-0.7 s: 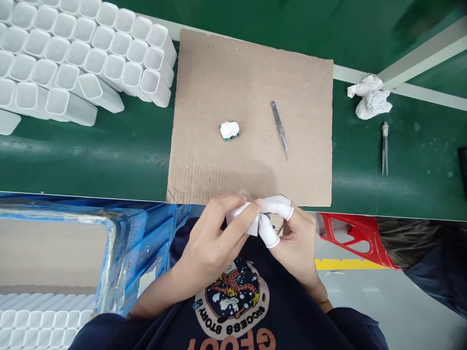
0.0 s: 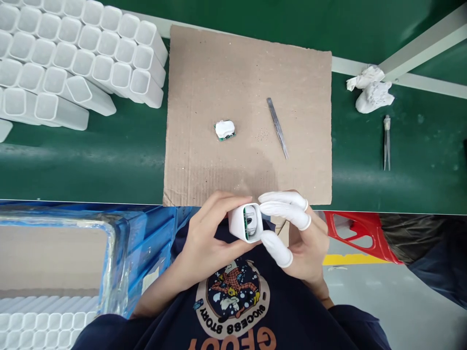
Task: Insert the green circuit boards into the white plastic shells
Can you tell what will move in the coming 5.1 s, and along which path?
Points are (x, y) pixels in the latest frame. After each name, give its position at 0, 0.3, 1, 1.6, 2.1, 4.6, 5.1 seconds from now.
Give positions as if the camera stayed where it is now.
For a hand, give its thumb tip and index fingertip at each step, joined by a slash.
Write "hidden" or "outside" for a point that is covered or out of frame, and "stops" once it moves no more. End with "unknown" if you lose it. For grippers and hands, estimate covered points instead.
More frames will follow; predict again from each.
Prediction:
white plastic shell with circuit board inside: (247, 223) (247, 218) (247, 228) (245, 228) (237, 218) (211, 244) (209, 220)
left hand: (259, 233)/(253, 203) (246, 220)/(248, 199) (244, 225)/(250, 203) (252, 229)/(252, 205) (252, 219)/(246, 199) (238, 223)/(233, 221) (245, 211)/(230, 189)
right hand: (259, 228)/(262, 209) (250, 236)/(255, 207) (245, 240)/(249, 213) (238, 244)/(249, 213) (233, 265)/(234, 227) (238, 292)/(242, 237) (274, 247)/(277, 242)

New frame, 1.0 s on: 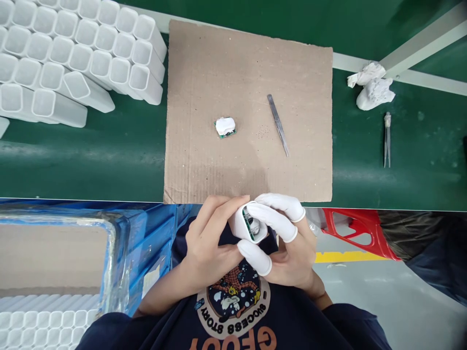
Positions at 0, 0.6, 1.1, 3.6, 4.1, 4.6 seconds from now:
white plastic shell with circuit board inside: (250, 223) (248, 223) (239, 213) (214, 238) (212, 214) (169, 140)
left hand: (246, 221)/(251, 200) (253, 225)/(253, 202) (253, 216)/(247, 195) (239, 219)/(235, 217) (246, 208)/(231, 186) (229, 180)/(220, 145)
right hand: (246, 237)/(251, 209) (239, 240)/(251, 209) (234, 261)/(236, 223) (239, 288)/(243, 234) (275, 243)/(278, 238) (258, 157)/(250, 126)

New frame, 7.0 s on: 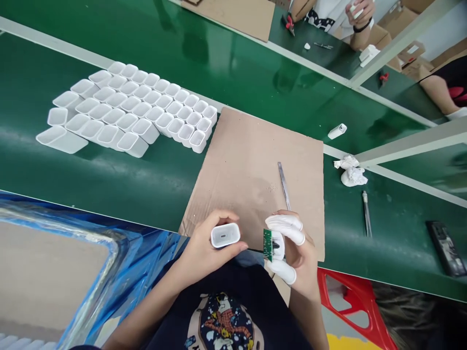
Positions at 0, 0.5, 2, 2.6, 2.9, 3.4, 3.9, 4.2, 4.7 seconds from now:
green circuit board with white top: (273, 245) (272, 290) (254, 275) (257, 276) (257, 271) (255, 257) (258, 256) (258, 256) (258, 266)
white plastic shell: (225, 235) (250, 266) (246, 262) (251, 266) (250, 262) (250, 253) (250, 249) (254, 254) (251, 264)
left hand: (243, 242)/(237, 223) (256, 268)/(265, 245) (245, 268)/(256, 244) (254, 264)/(264, 251) (249, 258)/(266, 248) (249, 250)/(260, 237) (247, 247)/(259, 243) (253, 249)/(255, 245) (261, 259)/(249, 260)
right hand: (267, 257)/(270, 227) (262, 312)/(271, 261) (240, 294)/(256, 249) (255, 288)/(265, 233) (253, 280)/(258, 234) (255, 261)/(259, 233) (262, 249)/(259, 246) (266, 266)/(268, 257) (256, 266)/(265, 261)

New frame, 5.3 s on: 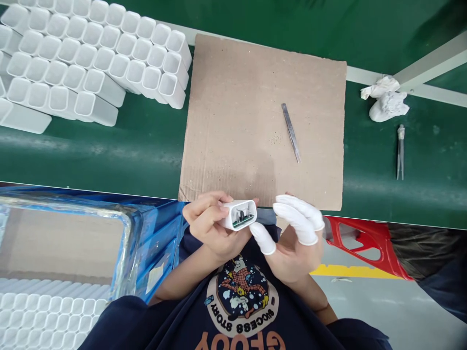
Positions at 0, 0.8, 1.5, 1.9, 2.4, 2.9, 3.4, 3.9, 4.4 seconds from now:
green circuit board with white top: (243, 215) (250, 222) (245, 217) (252, 216) (256, 231) (262, 238) (251, 218) (259, 237) (267, 244)
white plastic shell: (239, 215) (243, 220) (241, 216) (246, 216) (244, 231) (248, 236) (242, 218) (246, 233) (252, 238)
left hand: (256, 199)/(232, 216) (253, 211)/(239, 230) (256, 216)/(237, 205) (264, 227)/(250, 198) (250, 246)/(269, 218) (257, 266)/(272, 224) (245, 232)/(256, 206) (243, 272)/(256, 214) (243, 294)/(264, 224)
right hand: (258, 221)/(271, 210) (261, 209)/(253, 215) (280, 200)/(278, 203) (312, 181)/(311, 204) (268, 235)/(262, 231) (274, 242)/(267, 247) (262, 229)/(259, 229) (263, 253)/(261, 249) (274, 244)/(270, 247)

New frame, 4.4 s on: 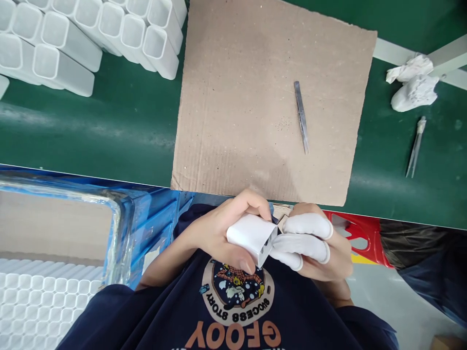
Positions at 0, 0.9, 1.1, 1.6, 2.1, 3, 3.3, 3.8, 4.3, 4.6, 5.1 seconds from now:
green circuit board with white top: (269, 244) (274, 244) (275, 244) (268, 247) (267, 223) hidden hidden hidden hidden hidden hidden
white plastic shell: (252, 238) (260, 238) (261, 247) (264, 242) (261, 223) hidden hidden hidden (219, 37) outside hidden
white plastic shell: (4, 86) (4, 86) (4, 86) (4, 86) (4, 86) (4, 86) (4, 86) (4, 86) (4, 86) outside outside
left hand: (241, 304)/(266, 222) (268, 274)/(278, 228) (258, 288)/(277, 230) (265, 259)/(269, 224) (268, 235)/(273, 194) unknown
right hand: (275, 242)/(271, 246) (272, 251)/(267, 257) (271, 259)/(273, 268) (336, 262)/(330, 268) (286, 217)/(286, 215) unknown

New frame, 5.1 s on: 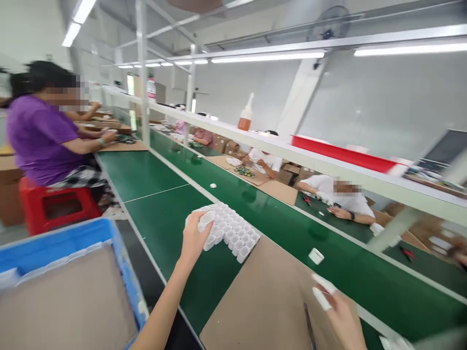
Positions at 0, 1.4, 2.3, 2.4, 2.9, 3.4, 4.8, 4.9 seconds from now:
white plastic shell: (207, 219) (287, 304) (282, 303) (282, 304) (279, 308) (279, 309) (283, 294) (282, 294)
left hand: (213, 219)/(211, 215) (291, 292)/(297, 293) (287, 288)/(290, 296) (286, 288)/(291, 298) (297, 297)/(298, 288) (300, 301)/(307, 298) (286, 261)/(293, 279) (286, 262)/(292, 282)
right hand: (317, 291)/(313, 282) (297, 307)/(298, 292) (294, 304)/(294, 292) (294, 303)/(293, 294) (294, 307)/(293, 300) (293, 306)/(292, 302) (280, 218)/(282, 221) (271, 218)/(275, 219)

